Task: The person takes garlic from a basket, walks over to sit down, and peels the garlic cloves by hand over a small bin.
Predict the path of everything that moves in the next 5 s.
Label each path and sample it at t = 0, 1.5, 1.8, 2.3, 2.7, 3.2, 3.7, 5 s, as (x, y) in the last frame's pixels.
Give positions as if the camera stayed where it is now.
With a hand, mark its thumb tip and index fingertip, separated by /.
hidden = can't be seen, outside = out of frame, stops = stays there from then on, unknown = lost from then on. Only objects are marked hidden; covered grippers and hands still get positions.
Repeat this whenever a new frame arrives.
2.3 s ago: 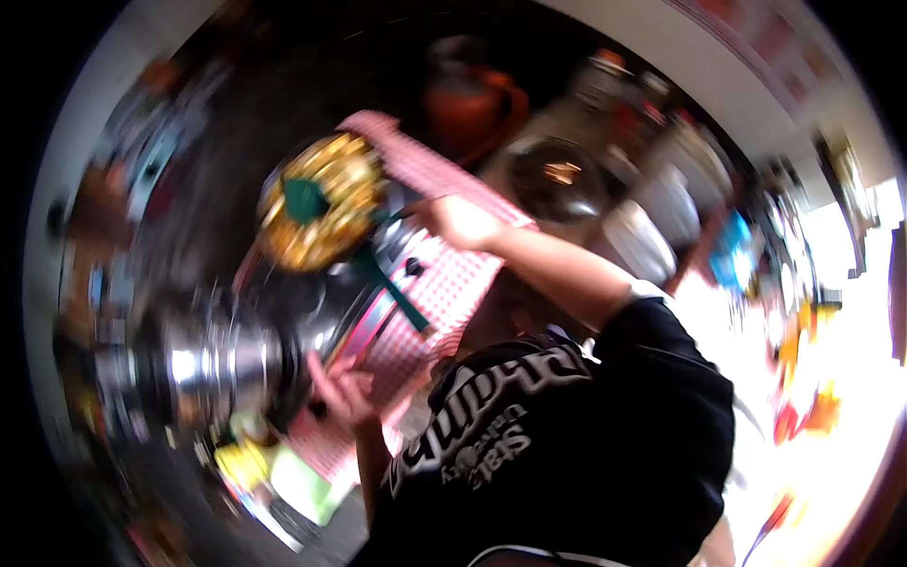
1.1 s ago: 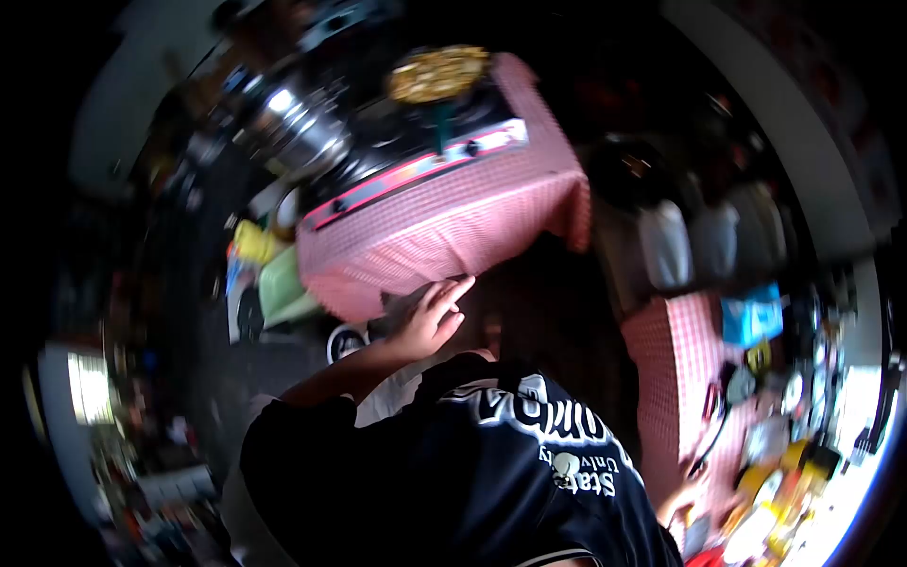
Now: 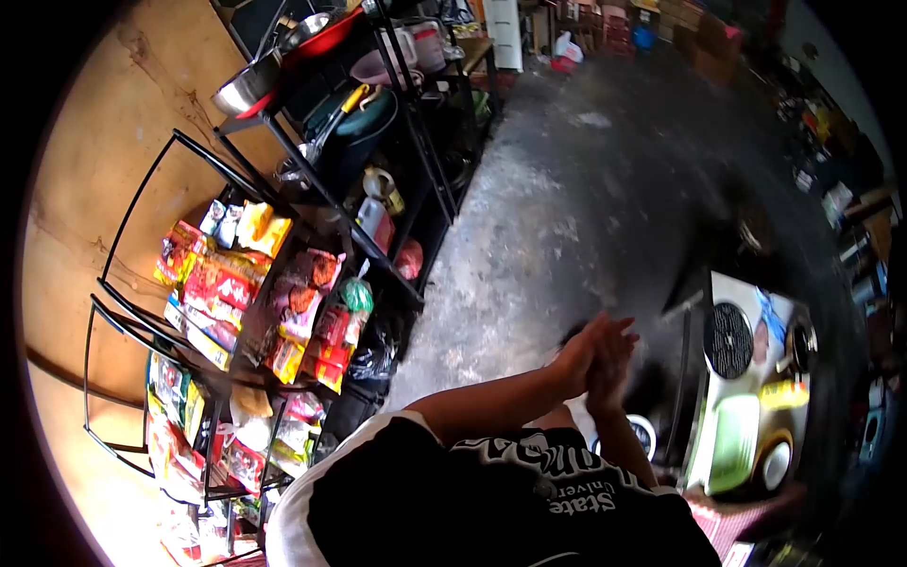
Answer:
left hand: (602, 313)/(628, 318) (532, 24)/(521, 19) (530, 47)/(514, 44) (573, 76)/(549, 91) (642, 108)/(625, 100) (682, 95)/(695, 98) (736, 129)/(749, 136) (636, 24)/(634, 27)
right hand: (588, 364)/(597, 332) (487, 48)/(476, 66) (491, 64)/(489, 73) (561, 72)/(570, 76) (631, 93)/(628, 101) (702, 116)/(708, 125) (759, 138)/(758, 134) (701, 129)/(701, 132)

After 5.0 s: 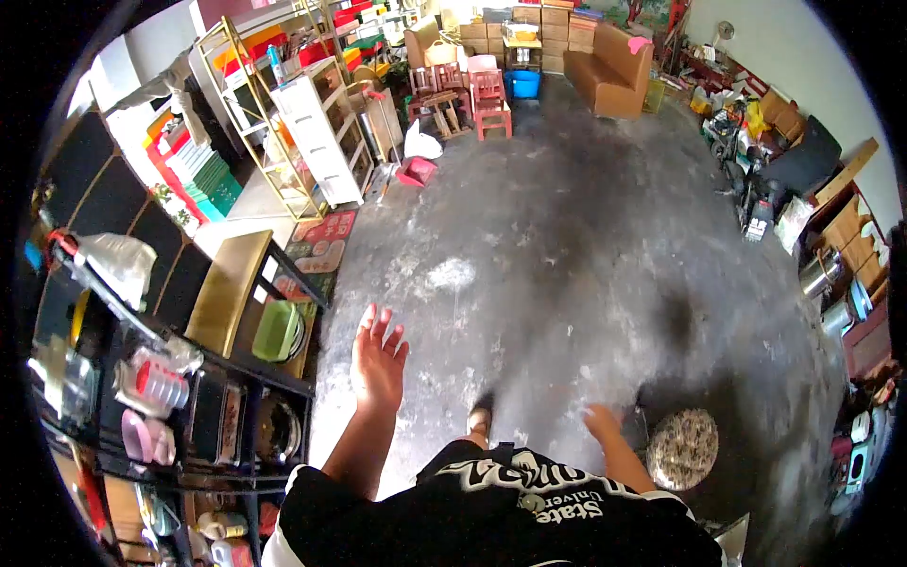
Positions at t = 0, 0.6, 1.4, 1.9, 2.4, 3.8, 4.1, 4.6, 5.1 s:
left hand: (360, 327)/(373, 306) (471, 111)/(468, 111) (475, 119)/(467, 119) (511, 93)/(506, 94) (502, 73)/(497, 74) (515, 29)/(514, 31) (517, 30)/(516, 31) (521, 41)/(521, 41) (526, 41)/(526, 41)
right hand: (581, 416)/(585, 407) (608, 385)/(607, 390) (604, 160)/(607, 160) (605, 122)/(608, 125) (570, 66)/(569, 68) (524, 39)/(522, 39) (524, 38)/(522, 38) (529, 29)/(528, 31) (532, 30)/(532, 32)

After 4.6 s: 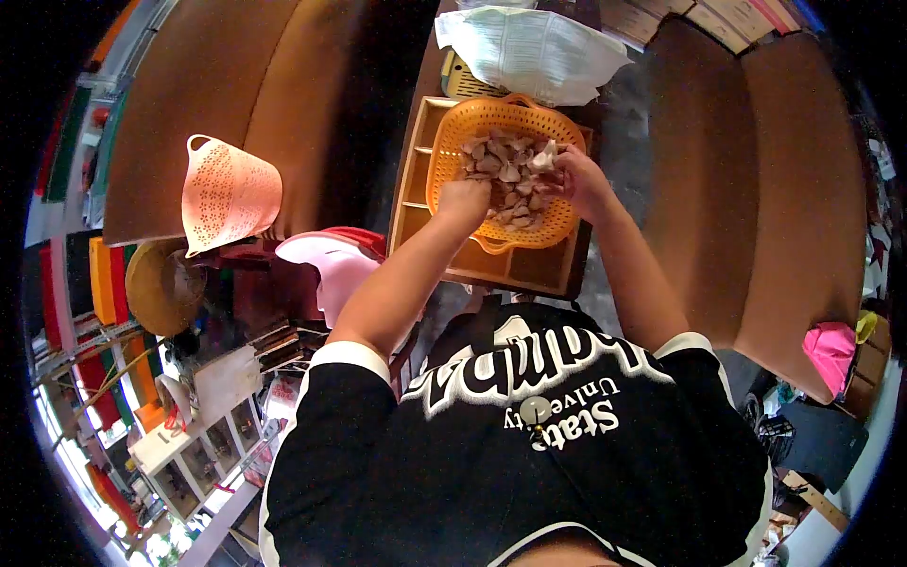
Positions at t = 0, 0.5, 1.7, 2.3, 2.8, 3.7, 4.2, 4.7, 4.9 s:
handful of garlic cloves: (544, 159) (582, 172) (509, 194) (584, 170) (616, 206) (524, 172) (346, 446) (358, 554) (354, 565)
left hand: (480, 200)/(476, 201) (509, 202)/(509, 190) (476, 185)/(477, 179) (521, 172)/(525, 158) (525, 162)/(518, 150) (389, 463)/(391, 460) (488, 488)/(490, 484) (489, 535)/(493, 531) (452, 552)/(457, 548)
right hand: (549, 156)/(545, 150) (570, 155)/(566, 160) (501, 203)/(504, 188) (590, 145)/(580, 144) (614, 180)/(598, 163) (530, 172)/(524, 155) (338, 449)/(339, 440) (346, 555)/(356, 554) (344, 566)/(353, 563)

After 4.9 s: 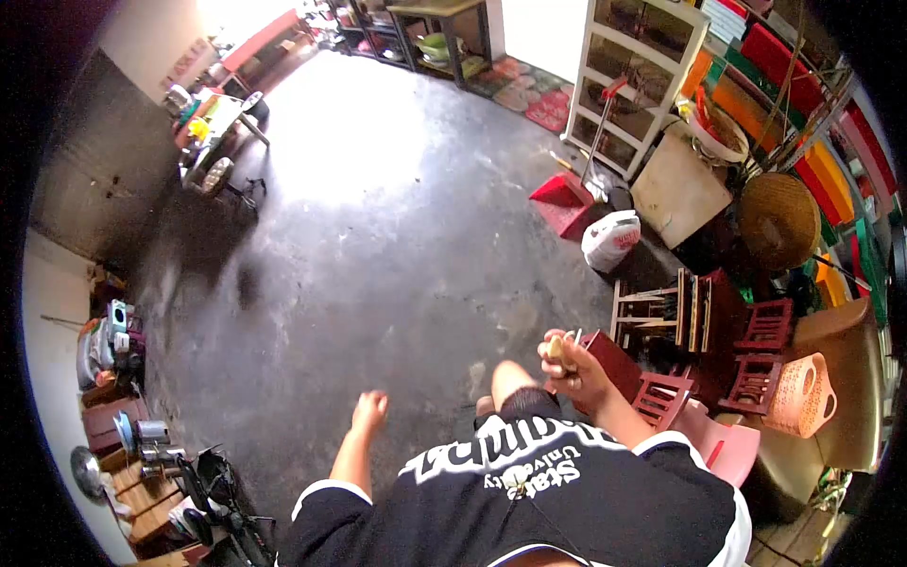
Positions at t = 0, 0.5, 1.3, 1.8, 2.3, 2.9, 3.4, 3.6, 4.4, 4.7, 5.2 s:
handful of garlic cloves: (560, 353) (524, 94) (540, 4) outside outside outside outside outside outside outside outside
left hand: (388, 398)/(385, 399) (406, 220)/(403, 218) outside (492, 3)/(493, 8) outside outside outside outside outside outside outside
right hand: (575, 337)/(549, 336) (530, 85)/(519, 89) outside/(542, 3) outside outside outside outside outside outside outside outside

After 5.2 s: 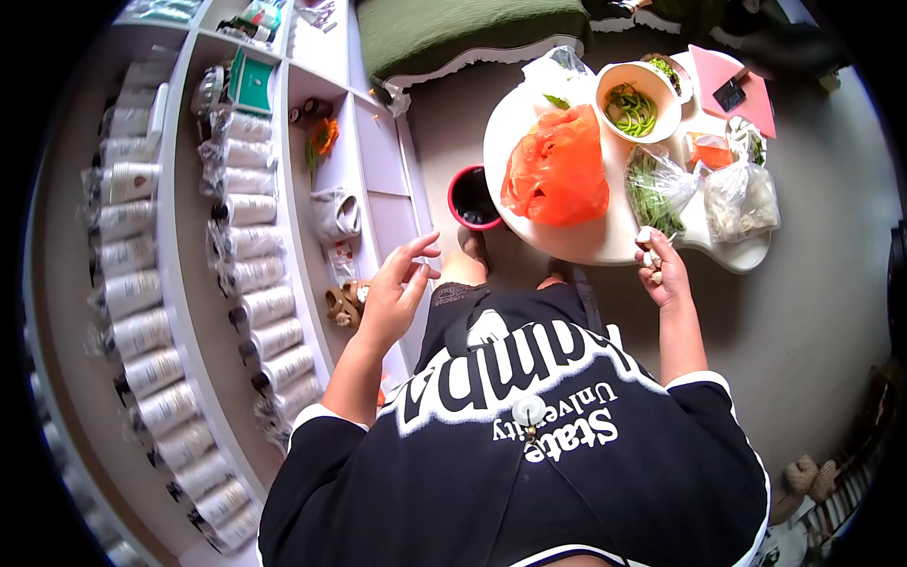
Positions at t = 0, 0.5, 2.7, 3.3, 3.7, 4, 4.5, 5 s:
handful of garlic cloves: (649, 251) (579, 218) (388, 145) (422, 115) (437, 95) (438, 99) (434, 92) (432, 79)
small red bin with black liner: (476, 197) (476, 197) (476, 197) (487, 123) (460, 88) stops
clear plastic bag: (557, 72) (557, 72) (436, 147) (470, 116) (436, 78) stops
left hand: (423, 270)/(432, 236) (388, 97)/(400, 81) (455, 140)/(455, 149) (455, 96)/(462, 100) (443, 92)/(445, 99) (507, 103)/(512, 110) (445, 90)/(450, 97) (442, 80)/(438, 85)
right hand: (654, 231)/(646, 230) (593, 200)/(587, 202) (387, 149)/(393, 154) (424, 117)/(431, 122) (441, 100)/(448, 97) (443, 105)/(452, 100) (442, 98)/(444, 91) (432, 83)/(433, 79)

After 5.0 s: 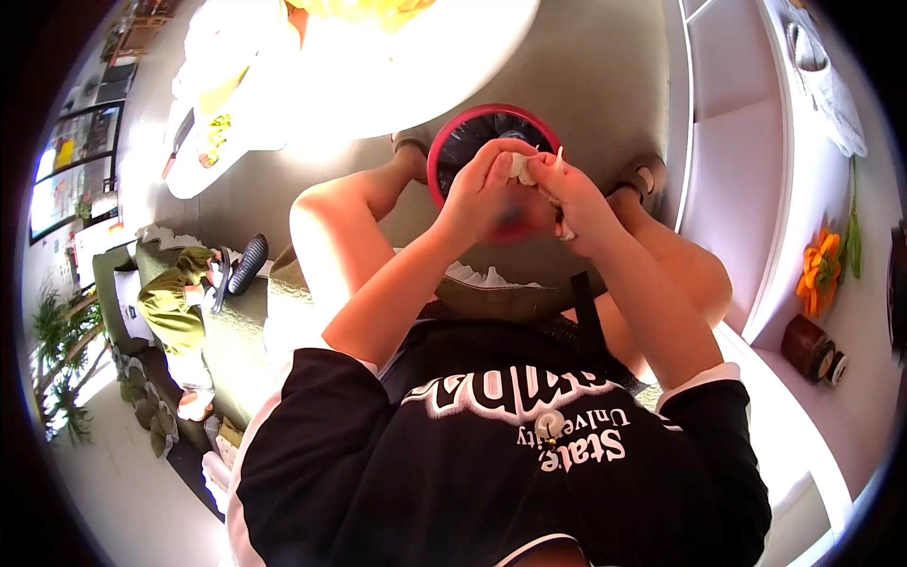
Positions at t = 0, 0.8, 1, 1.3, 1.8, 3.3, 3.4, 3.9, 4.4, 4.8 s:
handful of garlic cloves: (533, 174) (523, 179) (525, 179) (523, 179) (522, 185) (521, 187) stops
left hand: (508, 152)/(526, 153) (496, 148)/(505, 155) (490, 156)/(492, 173) (502, 179)/(495, 185) (507, 180)/(498, 188) (489, 180)/(482, 181) (493, 178)/(486, 179) (496, 184)/(490, 181) (485, 175)/(488, 171) (494, 184)/(495, 178)
right hand: (536, 153)/(529, 171) (520, 161)/(507, 163) (520, 160)/(509, 161) (517, 163)/(513, 161) (512, 168)/(513, 170) (510, 169)/(506, 173) (510, 168)/(506, 172) (507, 173)/(505, 177) stops

